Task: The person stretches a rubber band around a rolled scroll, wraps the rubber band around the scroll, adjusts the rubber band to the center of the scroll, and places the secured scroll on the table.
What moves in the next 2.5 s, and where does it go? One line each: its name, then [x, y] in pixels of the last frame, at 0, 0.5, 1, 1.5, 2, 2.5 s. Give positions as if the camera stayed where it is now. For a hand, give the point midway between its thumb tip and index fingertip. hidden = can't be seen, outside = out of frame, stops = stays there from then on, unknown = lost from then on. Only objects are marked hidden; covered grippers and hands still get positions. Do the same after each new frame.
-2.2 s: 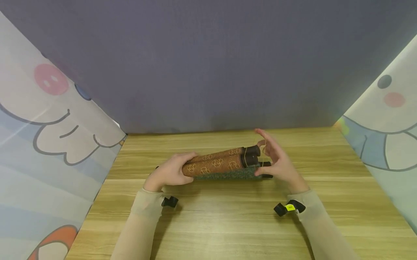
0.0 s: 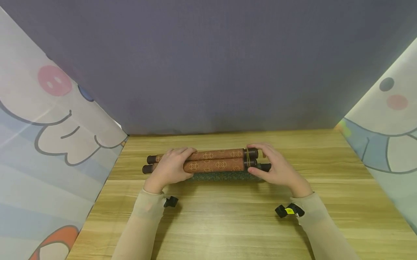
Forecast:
reddish-brown patterned scroll: [201, 162] [203, 161] [202, 161] [205, 162] [207, 163] [210, 165]
yellow rubber band: [248, 158] [249, 158] [249, 159] [253, 163] [253, 165] [256, 167]
left hand: [193, 165] [194, 164] [195, 164] [198, 163] [200, 165] [203, 166]
right hand: [250, 160] [250, 161] [249, 161] [255, 158] [251, 160] [257, 155]

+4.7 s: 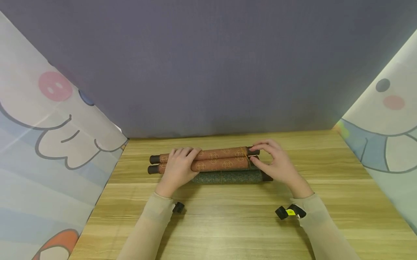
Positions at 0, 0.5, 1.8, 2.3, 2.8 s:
reddish-brown patterned scroll: [205, 160] [205, 159] [197, 155] [199, 155] [200, 158]
yellow rubber band: [248, 157] [246, 154] [238, 145] [239, 145] [234, 152]
left hand: [197, 162] [197, 161] [191, 155] [193, 156] [194, 159]
right hand: [253, 157] [249, 158] [244, 159] [242, 160] [235, 164]

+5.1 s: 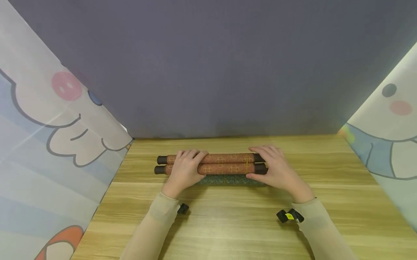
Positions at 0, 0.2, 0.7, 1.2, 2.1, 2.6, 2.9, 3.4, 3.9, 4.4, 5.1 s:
reddish-brown patterned scroll: [211, 164] [212, 164] [213, 165] [214, 165] [218, 169] [218, 168] [218, 168] [217, 167] [217, 166] [219, 167] [223, 170]
yellow rubber band: [247, 163] [248, 163] [249, 164] [250, 164] [249, 170] [249, 169] [249, 167] [248, 166] [248, 166] [249, 166] [250, 173]
left hand: [205, 166] [206, 166] [209, 168] [211, 168] [215, 172] [214, 171] [214, 171] [214, 169] [213, 170] [216, 171] [219, 174]
right hand: [249, 165] [249, 167] [249, 168] [250, 168] [243, 175] [245, 172] [248, 170] [252, 168] [252, 169] [250, 170] [241, 176]

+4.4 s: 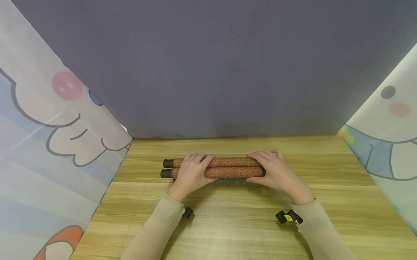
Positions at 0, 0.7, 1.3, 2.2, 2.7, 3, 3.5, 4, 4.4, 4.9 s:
reddish-brown patterned scroll: [218, 168] [222, 171] [221, 170] [226, 164] [227, 164] [227, 164] [231, 166] stops
left hand: [215, 171] [218, 174] [217, 173] [204, 166] [206, 166] [207, 167] [210, 169] stops
right hand: [249, 170] [240, 176] [244, 173] [254, 168] [255, 167] [255, 167] [246, 171] [244, 171] [249, 169] [254, 167]

